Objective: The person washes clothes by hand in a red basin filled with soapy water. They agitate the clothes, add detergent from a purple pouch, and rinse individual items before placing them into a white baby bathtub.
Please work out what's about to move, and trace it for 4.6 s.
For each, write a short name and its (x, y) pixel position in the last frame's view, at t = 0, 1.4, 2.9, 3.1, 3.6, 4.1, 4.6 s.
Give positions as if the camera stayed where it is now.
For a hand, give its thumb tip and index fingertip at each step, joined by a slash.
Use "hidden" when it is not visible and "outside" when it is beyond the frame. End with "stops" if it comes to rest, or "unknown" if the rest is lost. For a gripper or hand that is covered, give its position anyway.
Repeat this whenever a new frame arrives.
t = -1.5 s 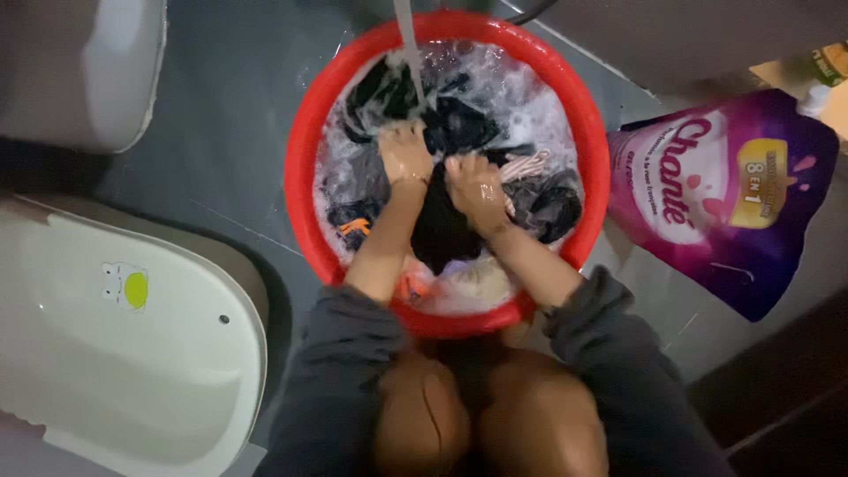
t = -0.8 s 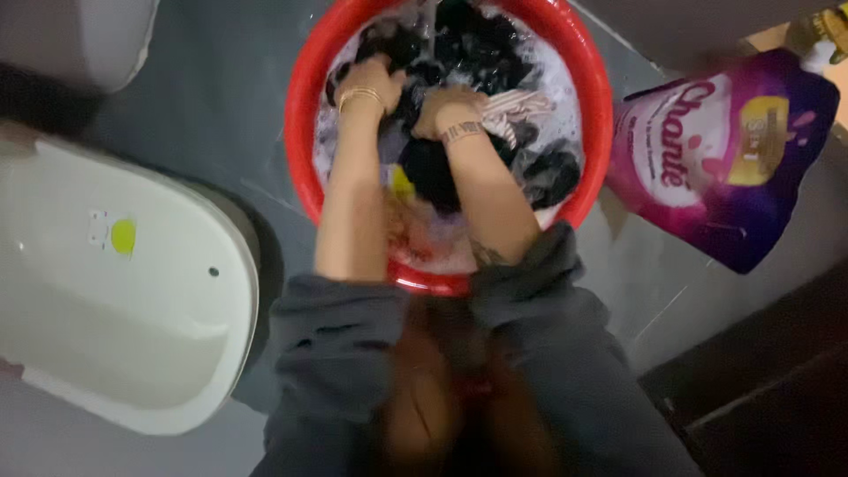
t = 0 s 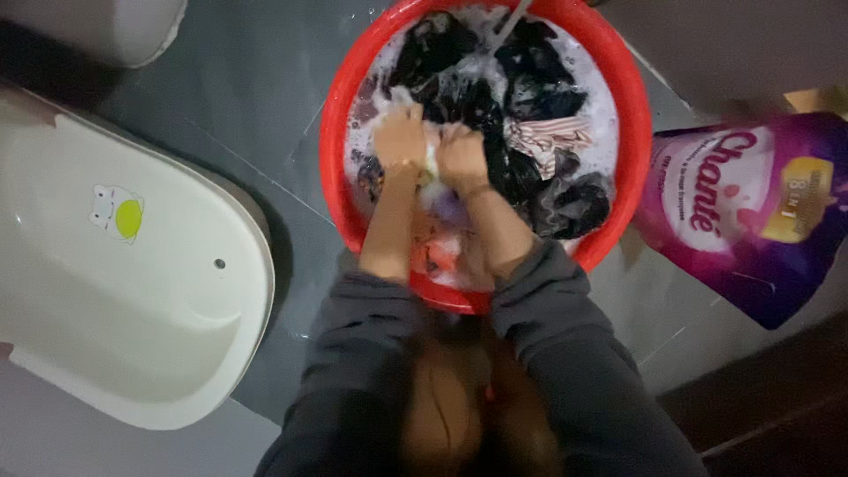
gray garment: (433, 111) (433, 111) (433, 111) (433, 111) (433, 111) (433, 111) (456, 117)
black clothes: (477, 93) (503, 80) (503, 80) (495, 81) (496, 64) stops
left hand: (430, 125)/(418, 106) (486, 194)/(500, 162) (466, 122)/(457, 83) (464, 129)/(442, 98) (444, 160)/(432, 119) (426, 144)/(411, 109) (435, 123)/(443, 121)
right hand: (437, 151)/(443, 153) (473, 216)/(494, 169) (467, 141)/(474, 106) (455, 138)/(468, 124) (454, 185)/(463, 146) (450, 197)/(455, 158) (442, 174)/(476, 115)

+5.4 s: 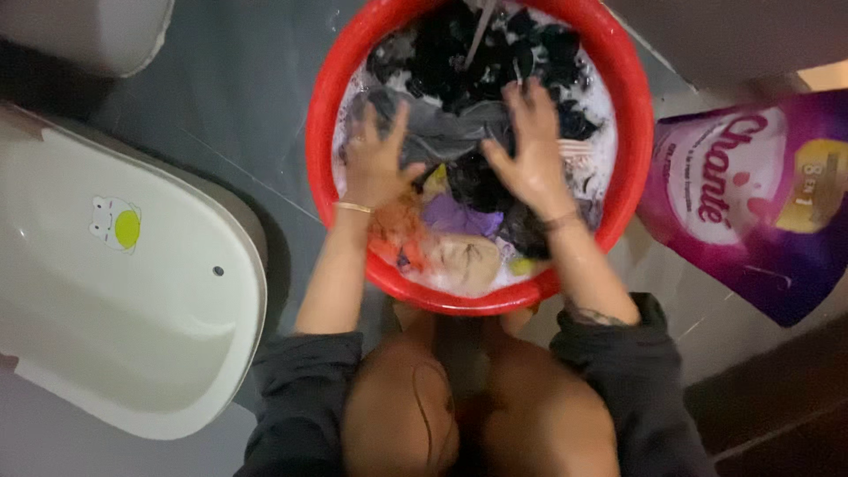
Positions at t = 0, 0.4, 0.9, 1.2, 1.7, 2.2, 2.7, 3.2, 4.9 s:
purple detergent pouch: (755, 196) (755, 196) (755, 196) (755, 196) (755, 196) (755, 196) (755, 196) (755, 196) (764, 163)
gray garment: (444, 129) (451, 103) (460, 76) (599, 92) (492, 118) (506, 106) (520, 93) (493, 96) (467, 81)
left hand: (427, 169)/(402, 104) (432, 143)/(423, 149) (441, 96)/(439, 79) (512, 139)/(521, 110) (481, 188)/(466, 139) (505, 125)/(491, 118) (489, 93)/(462, 33) (466, 104)/(458, 110) (389, 109)/(351, 74)
right hand: (486, 152)/(507, 97) (458, 110)/(455, 108) (490, 98)/(494, 92) (657, 124)/(673, 105) (481, 183)/(529, 138) (512, 75)/(523, 58) (530, 104)/(582, 47) (522, 105)/(526, 102) (793, 249)/(758, 265)

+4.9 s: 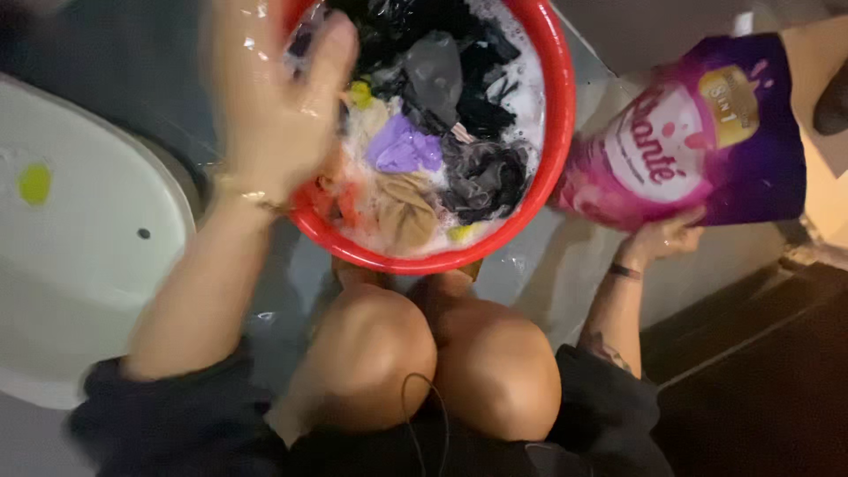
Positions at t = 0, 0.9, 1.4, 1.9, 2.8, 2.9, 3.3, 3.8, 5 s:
purple detergent pouch: (689, 139) (596, 170) (575, 156) (537, 144) (362, 101) (362, 103) (351, 120) (430, 121) (578, 137)
white pouch cap: (743, 24) (421, 84) (376, 76) hidden hidden hidden hidden hidden outside
left hand: (345, 42)/outside (427, 106)/(431, 89) (384, 67)/(398, 63) (456, 188)/(454, 186) (479, 203)/(471, 194) (478, 205)/(467, 195) (483, 217)/(471, 204) (473, 209)/(465, 203) outside
right hand: (703, 216)/(674, 231) (695, 172)/(709, 225) (659, 141)/(674, 177) (608, 126)/(637, 143) (391, 96)/(409, 93) (402, 74)/(407, 96) (369, 94)/(389, 109) (475, 92)/(512, 106) (660, 190)/(663, 236)

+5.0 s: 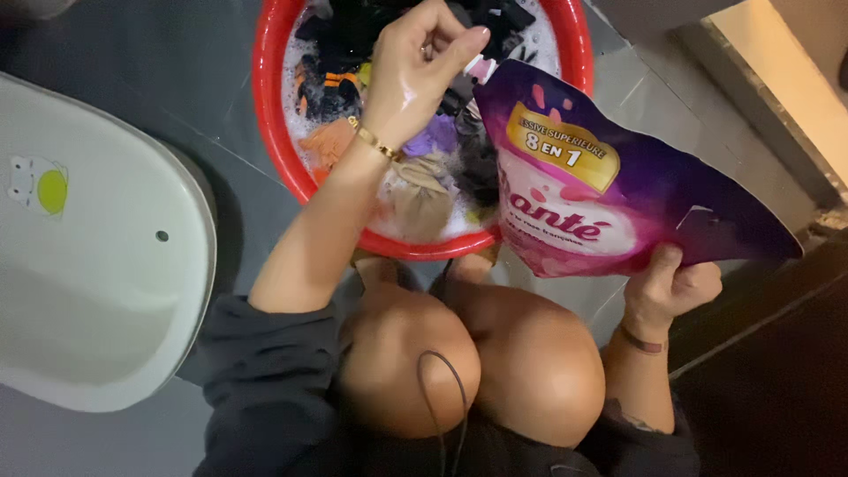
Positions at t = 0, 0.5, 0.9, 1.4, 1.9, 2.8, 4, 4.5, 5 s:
purple detergent pouch: (603, 186) (605, 189) (614, 185) (651, 175) (722, 161) (684, 221) stops
white pouch cap: (476, 65) (485, 65) (501, 57) (602, 41) hidden hidden hidden hidden hidden
gray garment: (448, 43) (448, 43) (448, 43) (448, 43) (448, 43) (448, 43) (440, 66) (534, 80) (444, 6)
purple garment: (435, 135) (435, 135) (435, 135) (435, 135) (435, 135) (435, 135) (437, 110) (550, 136) (480, 114)
left hand: (485, 39)/(463, 61) (489, 66)/(486, 60) (489, 37)/(474, 82) (558, 59)/(577, 24) (424, 167)/(398, 103) (387, 138)/(381, 103) (424, 61)/(425, 74) (535, 30)/(514, 65) (455, 108)/(438, 47)
right hand: (678, 249)/(674, 289) (673, 255)/(671, 282) (687, 250)/(681, 283) (748, 260)/(740, 290) (781, 243)/(747, 242) (475, 129)/(534, 54) (451, 100)/(467, 92) (539, 111)/(547, 114) (475, 127)/(499, 55)

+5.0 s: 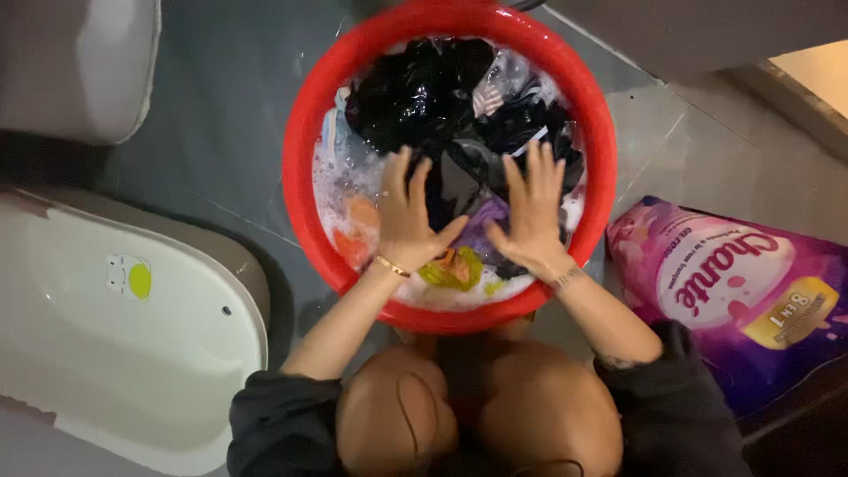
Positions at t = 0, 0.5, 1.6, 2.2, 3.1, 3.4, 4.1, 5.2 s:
purple garment: (488, 221) (443, 180) (456, 169) (452, 152) (430, 132) stops
pale lilac garment: hidden hidden hidden hidden hidden hidden (553, 189) (486, 207)
bright orange and black garment: (350, 246) (350, 246) (350, 246) (350, 246) (350, 246) (350, 246) (429, 285) (429, 188)
black clothes: (424, 95) (424, 95) (421, 82) (405, 86) stops
left hand: (461, 220)/(437, 173) (432, 172)/(417, 135) (472, 142)/(443, 96) (446, 114)/(429, 114) (442, 193)/(422, 192) (447, 193)/(443, 195) (427, 243)/(426, 232) (486, 155)/(475, 158)
right hand: (485, 230)/(501, 166) (431, 114)/(450, 108) (470, 140)/(482, 129) (481, 248)/(498, 191) (487, 283)/(493, 223) (538, 239)/(546, 253) (535, 226)/(571, 187) (477, 209)/(508, 186)

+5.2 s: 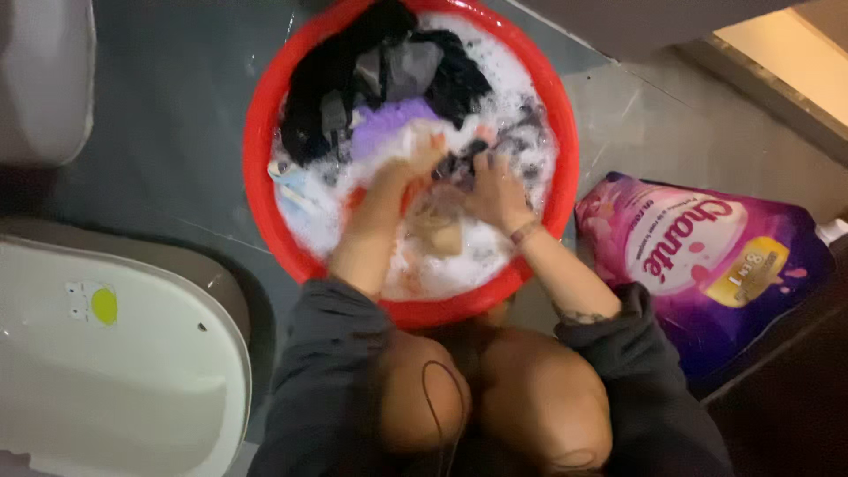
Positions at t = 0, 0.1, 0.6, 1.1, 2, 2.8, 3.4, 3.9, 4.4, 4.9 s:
pale lilac garment: (457, 199) (460, 199) (472, 202) (485, 206) stops
bright orange and black garment: (398, 186) (411, 196) (391, 218) (375, 335) (393, 216) (335, 325) (365, 248) (407, 259) (361, 268) (378, 271)
left hand: (452, 148)/(442, 152) (459, 166)/(446, 153) (375, 243)/(374, 219) (291, 345)/(305, 332) (379, 279)/(362, 259) (313, 306)/(311, 293) (339, 274)/(337, 260) (372, 272)/(365, 238) (353, 274)/(318, 250) (398, 276)/(383, 254)
right hand: (447, 203)/(476, 178) (450, 208)/(474, 161) (430, 239)/(435, 211) (510, 316)/(502, 311) (395, 271)/(387, 251) (413, 362)/(411, 324) (395, 268)/(405, 270) (459, 282)/(458, 261) (411, 295)/(406, 278) (405, 252)/(412, 252)

